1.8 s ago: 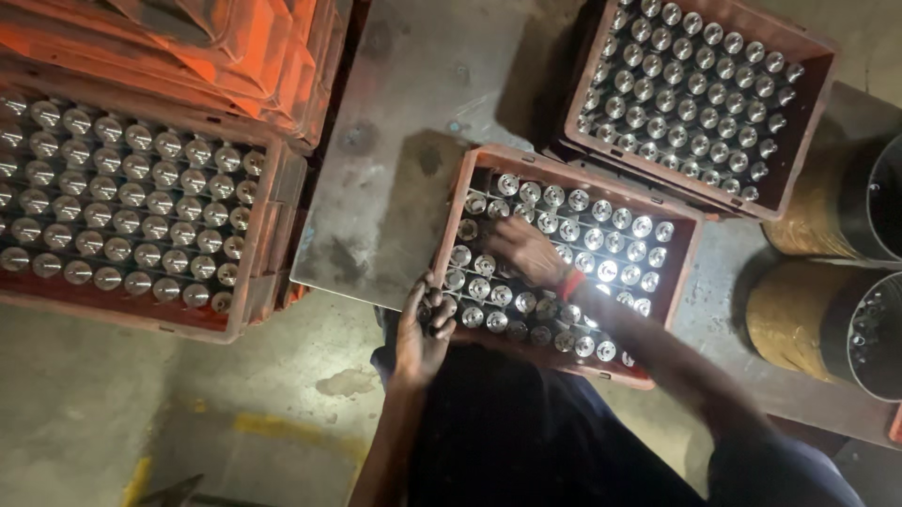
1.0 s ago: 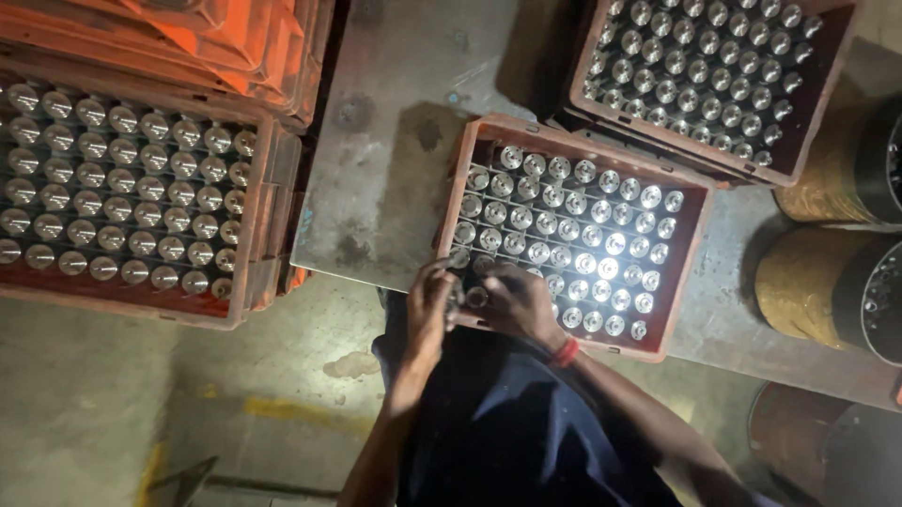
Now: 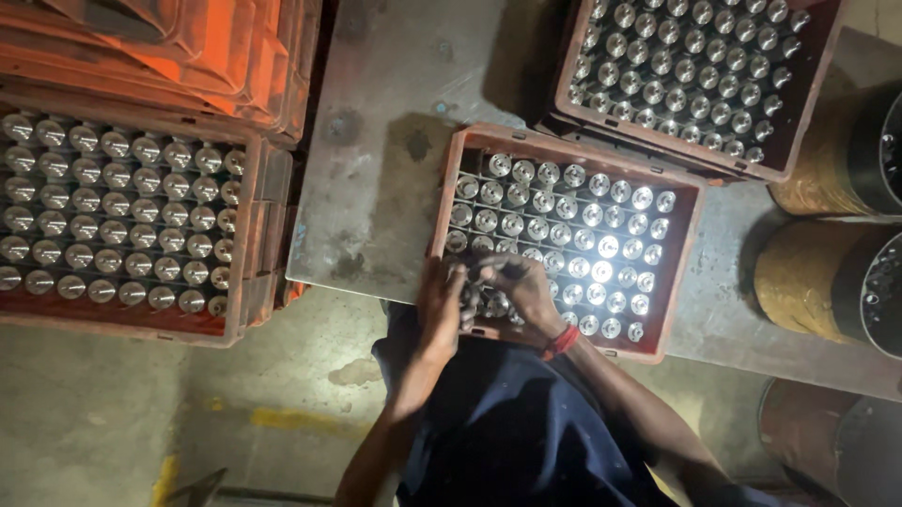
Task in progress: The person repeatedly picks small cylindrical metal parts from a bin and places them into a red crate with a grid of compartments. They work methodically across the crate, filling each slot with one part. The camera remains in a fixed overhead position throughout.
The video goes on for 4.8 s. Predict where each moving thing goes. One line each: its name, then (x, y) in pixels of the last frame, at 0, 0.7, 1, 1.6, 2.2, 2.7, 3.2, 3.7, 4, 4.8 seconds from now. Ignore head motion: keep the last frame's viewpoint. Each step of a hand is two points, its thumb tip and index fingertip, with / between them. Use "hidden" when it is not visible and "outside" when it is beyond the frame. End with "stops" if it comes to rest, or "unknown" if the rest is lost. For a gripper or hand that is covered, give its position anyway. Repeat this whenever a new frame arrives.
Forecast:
handful of small dark metal parts: (465, 289) (434, 298) (434, 299) (435, 292) (435, 283) (449, 271) (451, 253) (440, 263) (439, 270) (440, 256)
left hand: (454, 266)/(458, 265) (418, 269)/(429, 283) (419, 271)/(432, 284) (421, 264)/(436, 273) (420, 253)/(433, 265) (444, 238)/(454, 233) (433, 227)/(452, 238) (429, 235)/(443, 243) (426, 239)/(435, 251) (437, 229)/(443, 229)
right hand: (484, 275)/(483, 264) (502, 305)/(488, 285) (517, 326)/(505, 300) (513, 218)/(511, 210) (478, 199)/(485, 180) (476, 184)/(481, 180) (496, 220)/(494, 208) (487, 179)/(491, 168) (460, 188)/(462, 175) (466, 190)/(469, 179)

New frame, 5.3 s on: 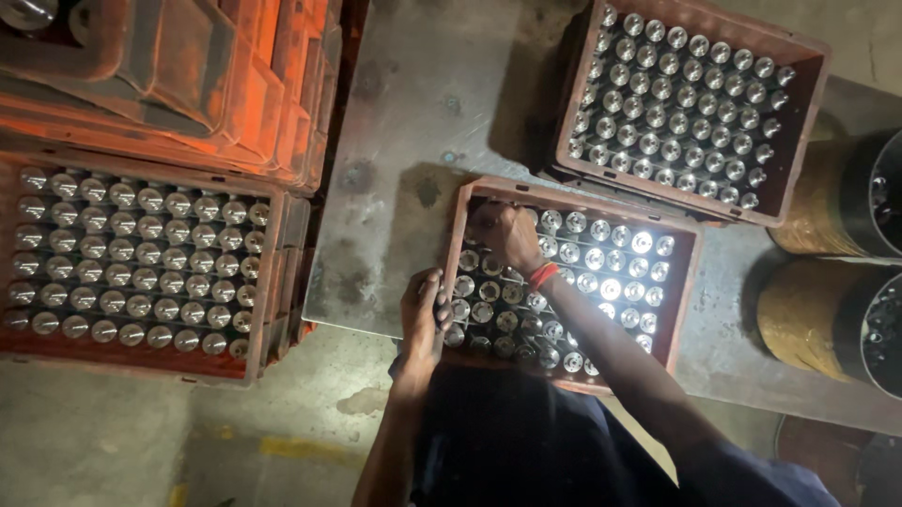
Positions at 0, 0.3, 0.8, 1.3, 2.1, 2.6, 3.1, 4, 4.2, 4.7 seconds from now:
handful of small dark metal parts: (440, 304) (463, 277) (454, 301) (471, 334) (494, 344) (480, 357) (496, 358) (507, 354) (527, 363) (531, 365)
left hand: (436, 277)/(442, 273) (464, 270)/(460, 260) (442, 276)/(451, 286) (468, 312)/(477, 314) (503, 342)/(500, 325) (478, 333)/(485, 339) (494, 332)/(503, 333) (502, 330)/(512, 335) (529, 339)/(536, 340) (538, 343)/(542, 348)
right hand: (470, 226)/(474, 218) (475, 273)/(468, 259) (500, 198)/(505, 190) (502, 331)/(501, 318) (510, 349)/(501, 341) (520, 356)/(520, 342) (544, 359)/(546, 350) (569, 368)/(564, 353) (563, 360)/(563, 349) (581, 364)/(586, 362)

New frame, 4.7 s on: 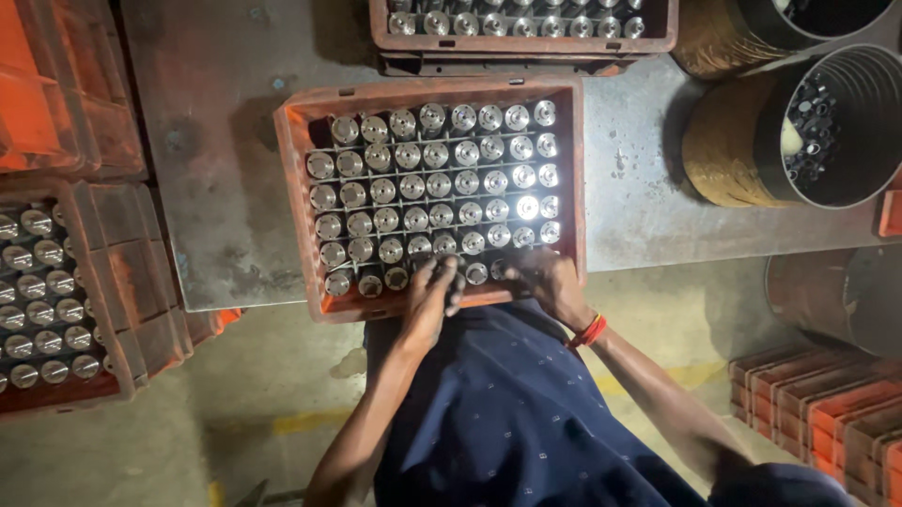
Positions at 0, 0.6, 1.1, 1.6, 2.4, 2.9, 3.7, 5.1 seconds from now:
handful of small dark metal parts: (451, 287) (486, 281) (476, 280) (475, 285) (431, 307) (380, 285) (377, 244) (273, 233)
left hand: (452, 263)/(460, 267) (486, 261)/(495, 258) (482, 261)/(492, 251) (472, 260)/(481, 263) (416, 301)/(423, 292) (371, 264)/(377, 253) (379, 235)/(382, 223) (298, 209)/(270, 212)
right hand: (503, 271)/(510, 268) (518, 265)/(517, 248) (519, 263)/(522, 251) (571, 280)/(554, 263) (449, 275)/(439, 263) (403, 263)/(401, 242) (394, 230)/(394, 233) (842, 94)/(821, 112)

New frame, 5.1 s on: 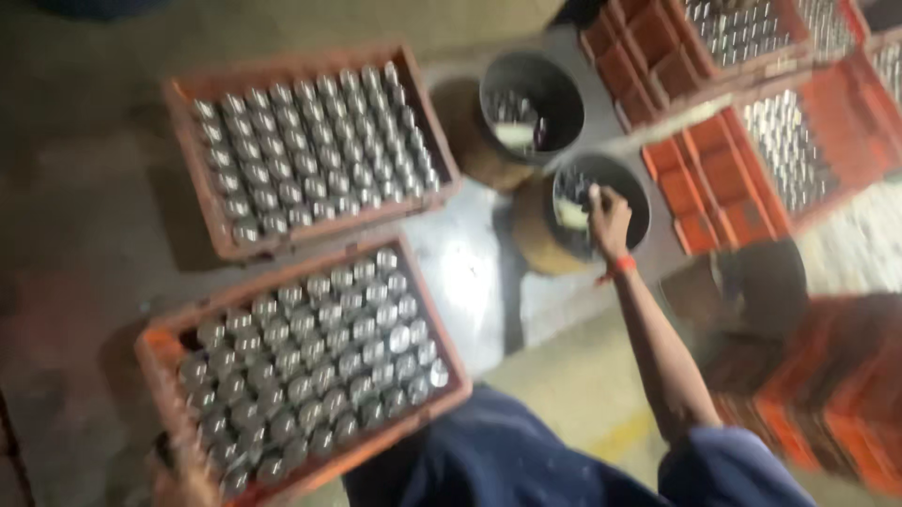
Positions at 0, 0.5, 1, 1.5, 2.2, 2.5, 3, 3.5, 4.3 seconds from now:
handful of small dark metal parts: (166, 451) (155, 470) (163, 480) hidden hidden hidden hidden hidden hidden
handful of small dark metal parts: hidden hidden hidden (529, 93) (298, 416) (294, 420) (268, 427) (291, 417) (308, 424)
left hand: (189, 415)/(160, 429) (167, 439)/(153, 450) (164, 450)/(159, 457) (180, 489)/(171, 490) (295, 393)/(318, 382) (287, 393)/(305, 384) (245, 410)/(261, 401) (261, 396)/(283, 375) (298, 405)/(303, 395)
right hand: (592, 180)/(589, 193) (509, 157)/(519, 161) (498, 161)/(504, 166) (509, 75)/(502, 81) (276, 440)/(271, 432) (269, 399)/(271, 390) (264, 330)/(271, 315) (279, 379)/(280, 373) (312, 412)/(308, 403)

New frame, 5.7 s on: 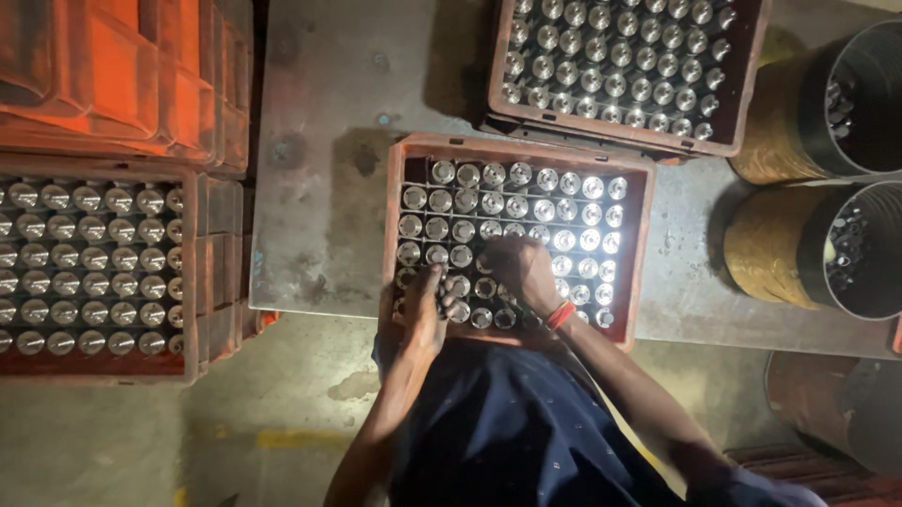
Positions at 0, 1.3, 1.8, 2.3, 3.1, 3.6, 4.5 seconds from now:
handful of small dark metal parts: (443, 297) (448, 282) (466, 258) (447, 280) (461, 300) (465, 291) (471, 288)
left hand: (437, 268)/(442, 275) (437, 256)/(449, 260) (466, 246)/(461, 234) (438, 255)/(442, 251) (459, 273)/(464, 274) (456, 266)/(470, 270) (464, 260)/(476, 259)
right hand: (488, 260)/(487, 251) (498, 211)/(498, 199) (477, 253)/(471, 243) (495, 166)/(500, 156) (515, 305)/(509, 286) (520, 268)/(526, 260) (517, 232)/(511, 226)

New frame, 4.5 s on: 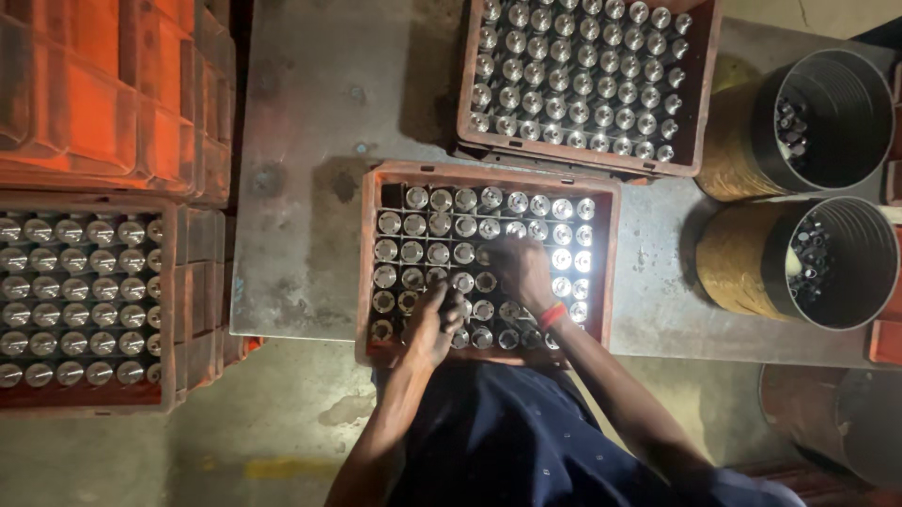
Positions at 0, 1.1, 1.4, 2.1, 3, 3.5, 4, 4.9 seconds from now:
handful of small dark metal parts: (450, 308) (461, 285) (461, 296) (451, 302) (461, 316) (470, 312) (416, 324) (385, 334)
left hand: (442, 281)/(455, 281) (460, 283)/(459, 268) (455, 272)/(442, 251) (437, 284)/(446, 285) (464, 295)/(473, 293) (484, 307)/(485, 295) (428, 311)/(423, 304) (393, 317)/(385, 324)
right hand: (494, 253)/(488, 247) (478, 275)/(469, 265) (469, 298)/(461, 283) (497, 206)/(496, 194) (511, 324)/(508, 307) (517, 296)/(517, 285) (606, 232)/(595, 217) (730, 118)/(717, 132)

